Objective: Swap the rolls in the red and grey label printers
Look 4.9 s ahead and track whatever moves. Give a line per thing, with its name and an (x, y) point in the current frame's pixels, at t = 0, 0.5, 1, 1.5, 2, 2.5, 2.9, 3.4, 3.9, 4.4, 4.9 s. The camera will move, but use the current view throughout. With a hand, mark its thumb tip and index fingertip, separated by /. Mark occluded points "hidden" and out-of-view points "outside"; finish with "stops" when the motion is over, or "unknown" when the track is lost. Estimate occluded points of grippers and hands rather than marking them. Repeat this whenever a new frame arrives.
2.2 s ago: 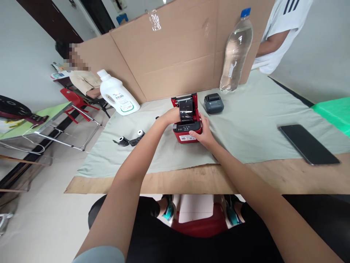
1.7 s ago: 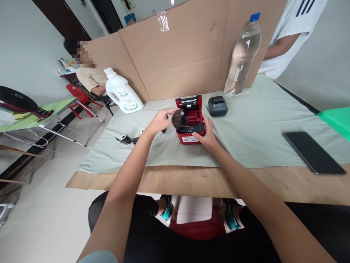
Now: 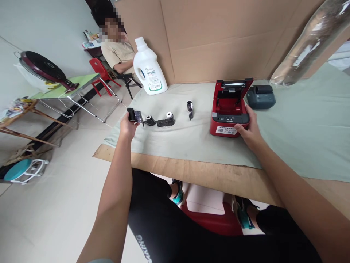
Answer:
black label roll: (133, 116) (128, 114) (135, 113) (137, 111) (161, 106) (160, 113) stops
black label roll: (150, 121) (150, 121) (150, 121) (150, 121) (150, 121) (150, 121) (148, 118) (185, 111) (189, 116) (193, 138) (191, 135)
left hand: (130, 109)/(131, 113) (133, 112)/(128, 113) (134, 110)/(130, 112) (132, 103)/(134, 109) (164, 107)/(159, 106) (155, 97)/(156, 97) (151, 122)/(151, 116) (179, 115)/(184, 119) (186, 124)/(192, 122) (187, 124)/(198, 127) (184, 130)/(195, 128)
right hand: (233, 126)/(244, 103) (233, 126)/(244, 103) (233, 126)/(244, 103) (232, 127)/(244, 103) (233, 126)/(244, 103) (233, 126)/(244, 103) (232, 125)/(244, 104) (213, 122)/(208, 121) (190, 130)/(189, 126) (205, 137)/(186, 133) (202, 139)/(183, 129)

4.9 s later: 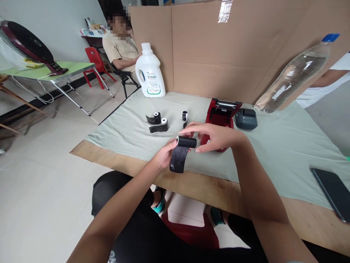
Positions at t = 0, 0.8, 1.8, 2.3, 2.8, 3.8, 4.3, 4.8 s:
red label printer: (220, 119) (220, 119) (220, 119) (225, 135) (223, 135) (219, 134) (224, 105) (219, 107)
black label roll: (184, 145) hidden (220, 127) hidden hidden hidden hidden hidden
left hand: (178, 140)/(188, 138) (196, 154)/(199, 144) (202, 137)/(206, 129) (220, 127)/(222, 128) (222, 113)/(222, 114) (210, 125)/(212, 119) (216, 100)/(218, 99) unknown

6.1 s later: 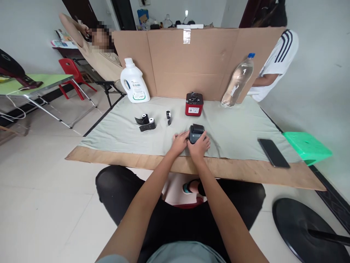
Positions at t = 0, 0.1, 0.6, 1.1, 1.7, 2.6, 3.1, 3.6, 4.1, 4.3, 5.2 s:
left hand: (184, 140)/(190, 132) (184, 140)/(191, 132) (185, 140)/(191, 132) (185, 140)/(191, 132) (186, 140)/(191, 132) (185, 140)/(190, 132) (186, 137)/(191, 133) (191, 129)/(194, 125) (194, 135)/(197, 123) (194, 134)/(192, 118) (187, 134)/(192, 124)
right hand: (190, 141)/(205, 132) (189, 141)/(206, 132) (189, 140)/(206, 132) (189, 141)/(205, 132) (189, 141)/(206, 132) (189, 141)/(205, 133) (189, 140)/(205, 132) (192, 137)/(204, 132) (207, 131)/(204, 130) (213, 122)/(204, 123) (203, 131)/(199, 133)

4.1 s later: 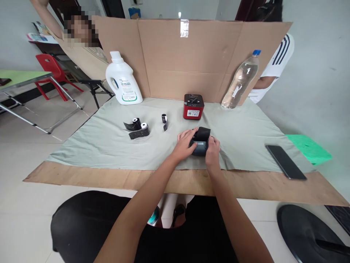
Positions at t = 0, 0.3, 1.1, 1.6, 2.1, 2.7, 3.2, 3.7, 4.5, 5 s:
black label roll: hidden (203, 132) (197, 134) (201, 127) (189, 132) (183, 130) (185, 129) (184, 130) (190, 133) (190, 136)
left hand: (196, 144)/(199, 128) (196, 142)/(194, 123) (187, 142)/(194, 130) (188, 137)/(194, 136) (187, 130)/(186, 134) (186, 131)/(183, 127) (188, 131)/(184, 127) (186, 131)/(185, 129) (195, 143)/(190, 124) (197, 148)/(191, 130)
right hand: (212, 138)/(207, 136) (219, 128)/(206, 128) (206, 138)/(201, 139) (202, 131)/(203, 131) (196, 132)/(194, 129) (190, 128)/(188, 127) (190, 129)/(186, 128) (191, 131)/(185, 129) (191, 135)/(186, 131) (190, 137)/(193, 135)

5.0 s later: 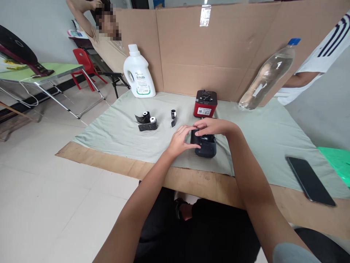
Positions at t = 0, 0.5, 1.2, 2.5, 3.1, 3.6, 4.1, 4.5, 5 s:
black label roll: (195, 135) (194, 128) (185, 129) (185, 132) (186, 133) (180, 128) (175, 129) (186, 121) (181, 126)
left hand: (202, 149)/(197, 129) (201, 142)/(191, 124) (189, 131)/(187, 124) (196, 141)/(183, 128) (195, 141)/(183, 131) (190, 130)/(181, 128) (189, 128)/(180, 118) (186, 126)/(184, 123) (186, 129)/(182, 125)
right hand: (195, 136)/(199, 135) (193, 129)/(195, 125) (187, 123)/(188, 122) (196, 129)/(201, 131) (189, 131)/(191, 134) (185, 113)/(188, 126) (179, 128)/(185, 130) (185, 123)/(187, 126) (184, 131)/(182, 132)

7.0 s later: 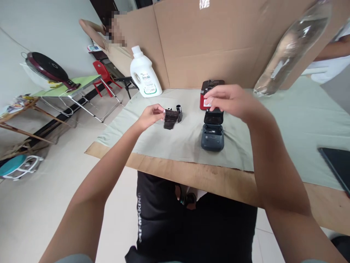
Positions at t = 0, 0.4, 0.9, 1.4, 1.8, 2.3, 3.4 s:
grey label printer: (213, 134) (213, 134) (213, 134) (206, 135) (204, 136) (205, 138) (208, 139)
white label roll with black tail: (171, 117) (214, 124) (207, 122) (218, 118) (212, 128) (213, 131) hidden
left hand: (167, 117)/(163, 115) (209, 122)/(202, 127) (207, 129)/(209, 130) (201, 128)/(204, 124) (203, 129)/(206, 124) (203, 130)/(209, 127) (208, 131)/(208, 121)
right hand: (207, 103)/(204, 102) (204, 130)/(206, 121) (209, 125)/(210, 114) (220, 120)/(217, 113) (215, 129)/(212, 125) (217, 128)/(216, 128) (215, 130)/(213, 120)

